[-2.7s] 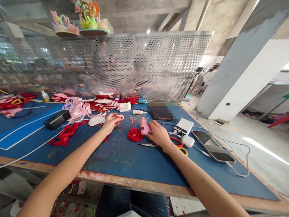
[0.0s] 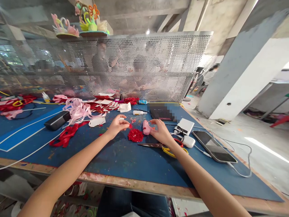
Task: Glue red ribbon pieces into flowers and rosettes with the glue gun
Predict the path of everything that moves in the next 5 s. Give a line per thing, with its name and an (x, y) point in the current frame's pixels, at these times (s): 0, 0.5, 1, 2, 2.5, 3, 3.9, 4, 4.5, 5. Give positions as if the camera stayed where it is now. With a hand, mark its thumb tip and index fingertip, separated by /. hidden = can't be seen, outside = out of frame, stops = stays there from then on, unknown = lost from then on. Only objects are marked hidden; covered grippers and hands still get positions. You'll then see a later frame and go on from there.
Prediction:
small red ribbon piece: (131, 126) (136, 132) (137, 132) (139, 134) (138, 133) (138, 133) hidden hidden hidden hidden
left hand: (130, 124)/(126, 118) (135, 133)/(132, 124) (136, 134)/(133, 125) (139, 135)/(134, 126) (138, 134)/(133, 126) (138, 136)/(132, 128) (121, 115)/(123, 115) (120, 114)/(121, 114) (126, 121)/(126, 115) (104, 134)/(106, 131)
right hand: (152, 129)/(149, 123) (137, 136)/(137, 134) (138, 135)/(137, 136) (141, 133)/(140, 135) (141, 134)/(139, 136) (139, 136)/(138, 138) (147, 128)/(146, 128) (148, 128)/(146, 128) (148, 128)/(147, 129) (152, 129)/(151, 128)

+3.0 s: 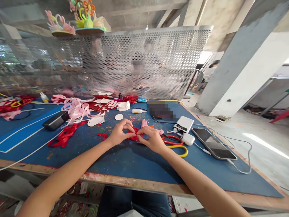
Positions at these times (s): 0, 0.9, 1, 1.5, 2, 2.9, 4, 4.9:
pink glue gun: (144, 124) (144, 124) (144, 124) (144, 124) (144, 124) (146, 127) (136, 132) (137, 132)
small red ribbon piece: hidden hidden hidden hidden hidden (111, 129) (126, 121) (126, 122)
left hand: (136, 135)/(131, 127) (120, 114)/(121, 114) (118, 113)/(120, 113) (124, 120)/(125, 114) (103, 133)/(105, 130) (112, 128)/(111, 127) (127, 120)/(124, 120) (128, 121)/(125, 121)
right hand: (138, 135)/(137, 137) (146, 126)/(145, 127) (147, 126)/(145, 126) (147, 126)/(146, 127) (151, 127)/(150, 126) (154, 130)/(152, 125) (139, 133)/(142, 135) (139, 134)/(141, 135)

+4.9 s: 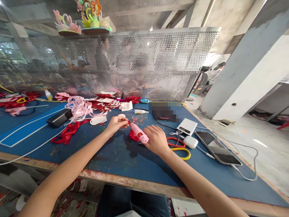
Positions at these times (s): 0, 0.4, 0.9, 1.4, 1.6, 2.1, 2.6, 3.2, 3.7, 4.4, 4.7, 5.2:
pink glue gun: (140, 133) (140, 133) (141, 130) (145, 127) stops
small red ribbon piece: (129, 122) (129, 122) (128, 120) (138, 132) stops
left hand: (130, 122)/(128, 121) (130, 122)/(128, 121) (129, 120)/(127, 119) (138, 133)/(136, 131) (138, 134)/(137, 132) (139, 134)/(137, 132) (139, 134)/(135, 127) (137, 136)/(136, 130) stops
right hand: (141, 135)/(144, 136) (142, 135)/(144, 136) (145, 134)/(146, 134) (142, 133)/(139, 132) (140, 135)/(137, 135) (140, 134)/(138, 136) (141, 133)/(139, 134) (141, 135)/(139, 137) stops

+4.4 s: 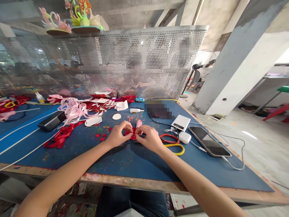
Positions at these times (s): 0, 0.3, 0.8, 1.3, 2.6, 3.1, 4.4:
left hand: (132, 134)/(131, 129) (132, 134)/(132, 130) (131, 133)/(131, 128) (132, 134)/(131, 129) (116, 123)/(117, 121) (113, 124)/(116, 124) (111, 116)/(114, 115)
right hand: (137, 135)/(136, 136) (137, 135)/(136, 135) (137, 134)/(136, 135) (137, 134)/(135, 135) (142, 126)/(141, 128) (144, 125)/(143, 126) (149, 129)/(146, 133)

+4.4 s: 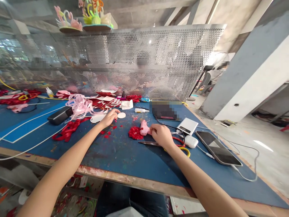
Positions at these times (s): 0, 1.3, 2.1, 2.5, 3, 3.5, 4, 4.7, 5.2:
left hand: (117, 114)/(120, 114) (137, 114)/(136, 115) (137, 111)/(133, 115) (137, 112)/(133, 116) (138, 111)/(134, 115) (138, 111)/(135, 115) (139, 111)/(135, 115) (133, 117)/(130, 116) (133, 120)/(129, 122)
right hand: (154, 130)/(150, 134) (147, 123)/(145, 122) (138, 114)/(139, 117) (139, 114)/(140, 117) (139, 113)/(140, 117) (139, 114)/(140, 118) (139, 114)/(140, 117) (134, 118)/(133, 120) (135, 121)/(134, 124)

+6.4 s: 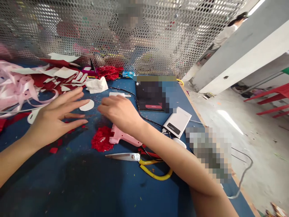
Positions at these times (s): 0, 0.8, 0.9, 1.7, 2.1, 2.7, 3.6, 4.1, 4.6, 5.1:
pink glue gun: (119, 134) (119, 134) (110, 127) (135, 162) (140, 153) (141, 162) (136, 159) (138, 150) (134, 126) (134, 126)
small red ribbon piece: hidden (48, 138) (47, 137) (95, 153) (103, 143) (111, 131) (111, 133) (111, 133) (121, 130) (127, 128)
left hand: (83, 116)/(84, 109) (47, 135)/(45, 140) (46, 134)/(44, 138) (96, 147)/(94, 146) unknown
right hand: (102, 109)/(101, 112) (120, 133)/(123, 135) (126, 135)/(125, 134) (138, 152)/(134, 146) (142, 148)/(137, 142) (146, 147)/(140, 146) (143, 145)/(138, 149) (146, 143)/(141, 142) (136, 126)/(133, 122) (128, 132)/(128, 129)

